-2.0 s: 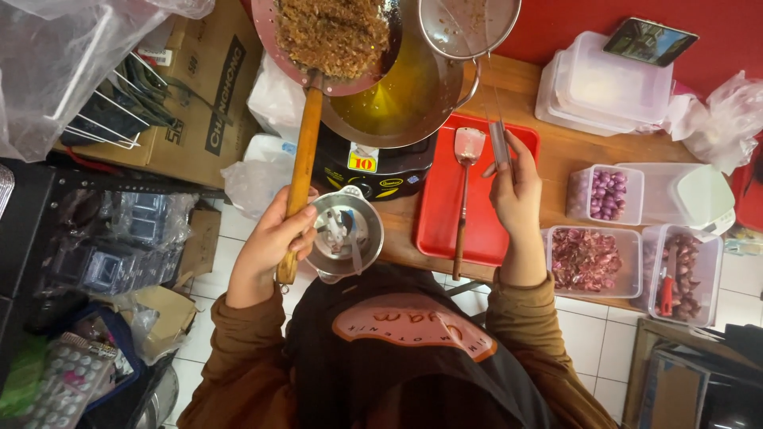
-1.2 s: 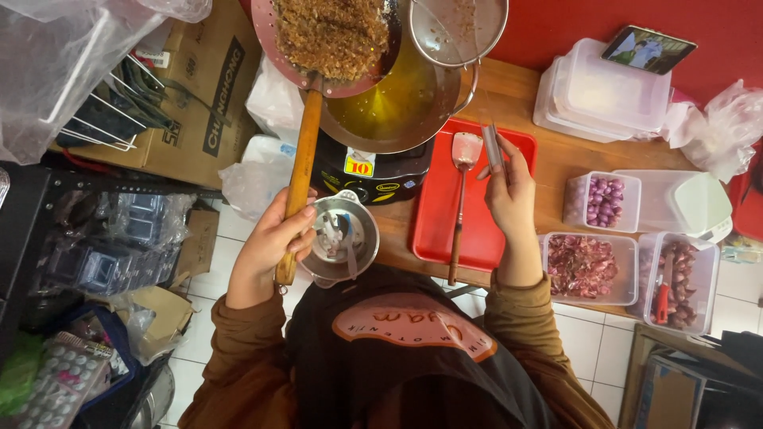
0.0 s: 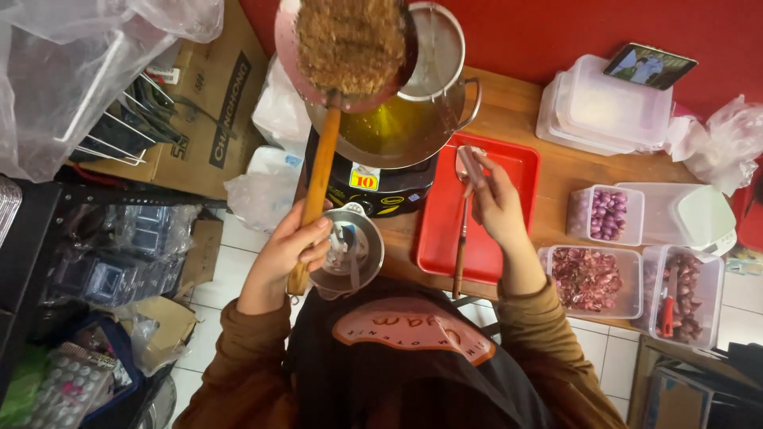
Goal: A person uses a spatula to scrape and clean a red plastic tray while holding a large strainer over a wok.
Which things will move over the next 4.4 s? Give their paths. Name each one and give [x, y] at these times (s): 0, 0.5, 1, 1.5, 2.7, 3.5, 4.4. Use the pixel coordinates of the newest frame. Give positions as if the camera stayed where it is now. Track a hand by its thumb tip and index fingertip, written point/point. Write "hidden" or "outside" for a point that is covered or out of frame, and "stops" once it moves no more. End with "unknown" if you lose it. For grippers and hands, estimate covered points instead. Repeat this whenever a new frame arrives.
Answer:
large perforated skimmer with wooden handle: [339, 80] [348, 86] [352, 79] [357, 83] [359, 91] [352, 102] [369, 102]
small wire mesh strainer: [433, 57] [434, 76] [444, 69] [446, 50] [428, 108] [424, 99] [424, 134]
left hand: [325, 222]/[332, 203] [333, 225]/[341, 205] [334, 237]/[343, 212] [341, 248]/[346, 219] [343, 249]/[349, 221] [338, 248]/[342, 221] [348, 256]/[355, 229]
right hand: [483, 181]/[478, 151] [473, 186]/[466, 161] [475, 186]/[469, 159] [475, 180]/[468, 152] [458, 180]/[446, 156] [460, 183]/[447, 153] [463, 191]/[449, 165]

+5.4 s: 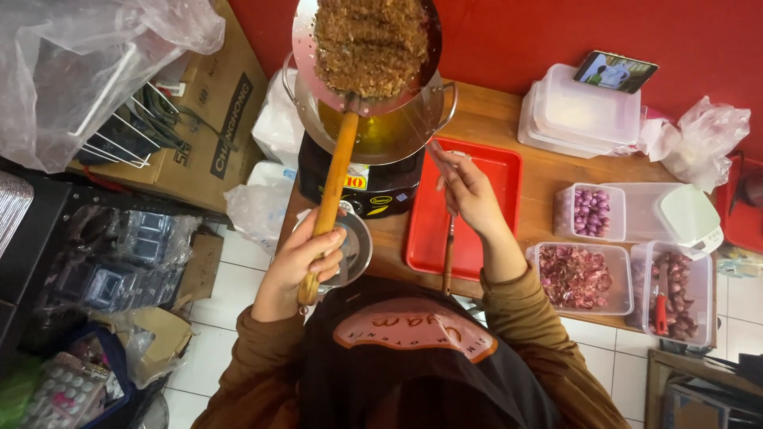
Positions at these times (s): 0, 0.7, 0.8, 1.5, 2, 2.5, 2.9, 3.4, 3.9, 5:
large perforated skimmer with wooden handle: [358, 83] [353, 88] [354, 98] [357, 98] [352, 103] [346, 93] [343, 76] [324, 96] [304, 98] [324, 91]
small wire mesh strainer: [415, 117] [418, 91] [419, 95] [420, 98] [415, 88] [416, 83] [420, 69] [414, 64] [426, 37] [418, 33]
left hand: [339, 236]/[347, 211] [338, 234]/[346, 211] [338, 233]/[346, 212] [336, 234]/[345, 214] [335, 233]/[343, 214] [331, 228]/[338, 208] [329, 222]/[336, 199] [317, 230]/[320, 209] [313, 227]/[310, 210] [334, 219]/[327, 203]
right hand: [452, 174]/[439, 151] [458, 175]/[445, 152] [456, 176]/[444, 154] [454, 176]/[441, 154] [455, 179]/[443, 158] [460, 176]/[447, 155] [464, 172]/[452, 150] [471, 176]/[458, 151] [473, 171]/[484, 137] [486, 140]/[479, 115]

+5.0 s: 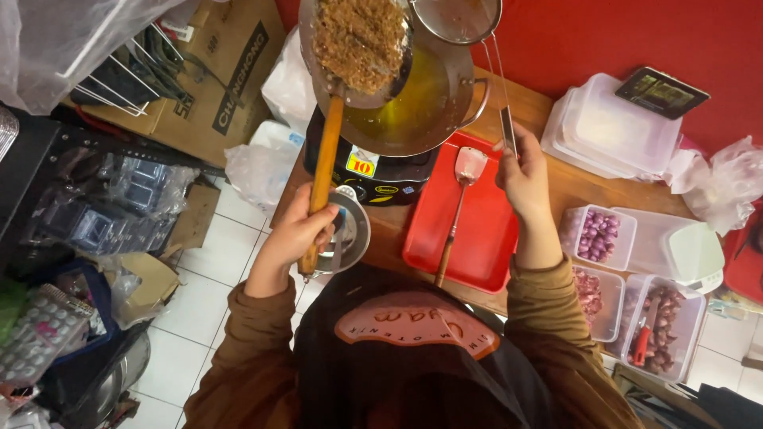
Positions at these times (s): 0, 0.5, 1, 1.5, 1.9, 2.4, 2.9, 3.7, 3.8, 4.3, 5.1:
large perforated skimmer with wooden handle: [346, 69] [329, 60] [328, 59] [338, 66] [354, 81] [359, 78] [362, 76] [353, 69] [351, 69] [350, 72] [322, 72]
small wire mesh strainer: [460, 19] [454, 20] [449, 24] [440, 15] [431, 6] [418, 13] [416, 0] [440, 19] [436, 18] [418, 11] [433, 56]
left hand: [336, 210]/[331, 191] [327, 198]/[323, 181] [323, 195]/[320, 181] [334, 199]/[329, 186] [349, 210]/[341, 198] [347, 209]/[348, 191] [348, 209]/[350, 190] [344, 200]/[344, 183] [342, 202]/[341, 185] [341, 203]/[338, 187] [326, 208]/[323, 190]
right hand: [510, 152]/[508, 123] [507, 153]/[506, 125] [505, 154]/[504, 127] [505, 140]/[504, 107] [497, 126]/[494, 91] [490, 144]/[483, 111] [491, 125]/[483, 90] [491, 120]/[476, 84] [490, 119]/[474, 85] [489, 123]/[471, 88] [526, 140]/[514, 133]

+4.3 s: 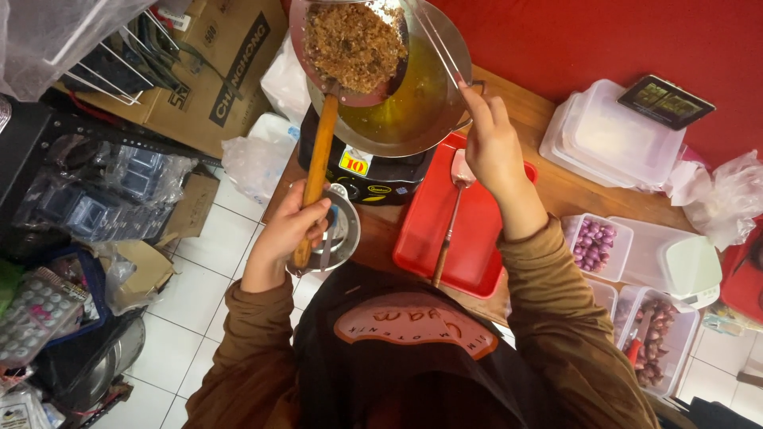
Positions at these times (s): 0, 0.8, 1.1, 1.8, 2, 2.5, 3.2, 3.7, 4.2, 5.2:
large perforated skimmer with wooden handle: [341, 69] [311, 69] [308, 68] [308, 69] [306, 70] [303, 73] [314, 75] [344, 79] [353, 78] [359, 40]
small wire mesh strainer: [411, 10] [426, 56] [424, 56] [423, 47] [429, 41] [422, 54] [422, 23] [366, 15] [380, 55] [396, 50]
left hand: [327, 202]/[326, 185] [311, 207]/[310, 188] [308, 208]/[307, 191] [307, 210]/[305, 192] [306, 209]/[305, 191] [306, 210]/[303, 192] [313, 207]/[311, 193] [329, 203]/[325, 190] [331, 194]/[324, 185] [332, 197]/[317, 173]
right hand: [481, 127]/[463, 90] [518, 146]/[506, 138] [510, 149]/[499, 124] [505, 141]/[493, 110] [507, 141]/[496, 108] [504, 154]/[495, 124] [506, 145]/[499, 112] [464, 144]/[452, 115] [455, 172]/[450, 133] [469, 169]/[465, 142]

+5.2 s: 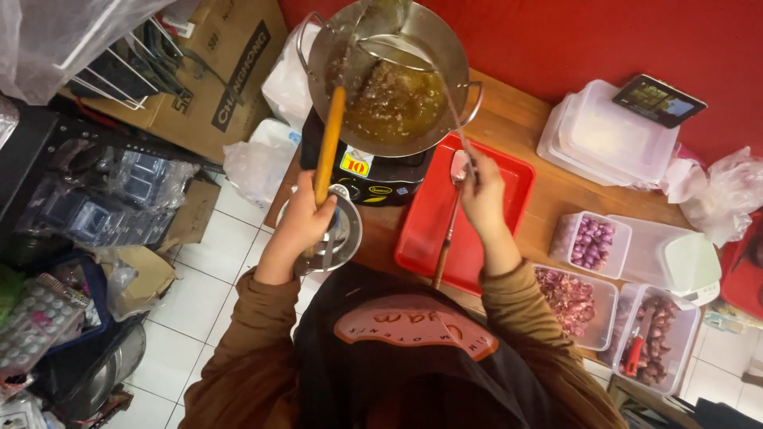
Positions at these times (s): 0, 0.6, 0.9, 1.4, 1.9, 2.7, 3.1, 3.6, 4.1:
large perforated skimmer with wooden handle: [360, 45] [359, 43] [357, 44] [336, 40] [344, 43] [343, 35] [344, 37] [344, 43] [343, 46]
small wire mesh strainer: [396, 55] [393, 55] [388, 60] [399, 60] [393, 79] [393, 76] [421, 42] [397, 78] [401, 76]
left hand: [335, 199]/[320, 176] [340, 203]/[322, 179] [341, 205]/[323, 180] [325, 194]/[303, 173] [325, 192]/[306, 172] [305, 180]/[292, 162] [305, 180]/[292, 162] [332, 191]/[312, 172] [328, 194]/[313, 176]
right hand: [469, 170]/[465, 143] [464, 172]/[462, 147] [464, 174]/[458, 148] [472, 167]/[466, 140] [462, 179]/[454, 149] [455, 178]/[450, 150] [473, 155]/[471, 124] [470, 180]/[462, 149] [478, 169]/[471, 144]

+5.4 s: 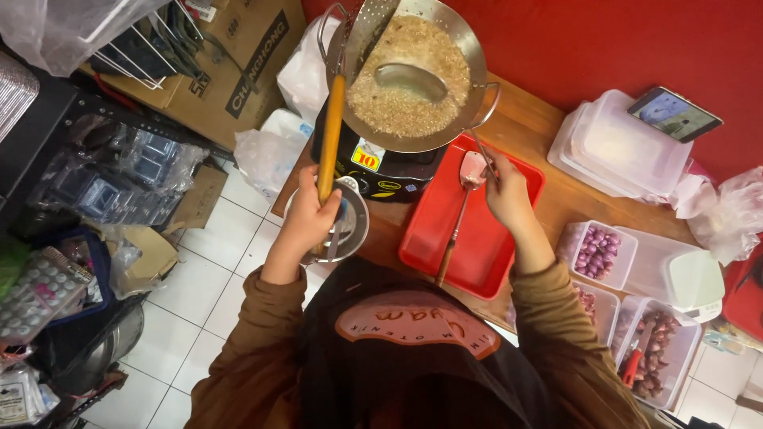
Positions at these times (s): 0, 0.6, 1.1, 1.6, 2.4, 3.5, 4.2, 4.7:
large perforated skimmer with wooden handle: [360, 38] [361, 39] [364, 49] [368, 54] [350, 32] [382, 52] [388, 84] [386, 77]
small wire mesh strainer: [411, 82] [454, 27] [425, 73] [431, 117] [423, 55] [415, 102] [417, 43] [409, 18]
left hand: [340, 193]/[322, 169] [345, 189]/[327, 169] [348, 203]/[332, 182] [349, 212]/[334, 192] [342, 193]/[322, 171] [355, 212]/[338, 187] [367, 190]/[370, 181] [357, 188]/[374, 177]
right hand: [489, 175]/[481, 149] [510, 123]/[506, 93] [504, 141]/[491, 129] [500, 152]/[484, 144] [520, 159]/[512, 131] [498, 143]/[484, 133] [506, 126]/[499, 118] [526, 142]/[514, 93]

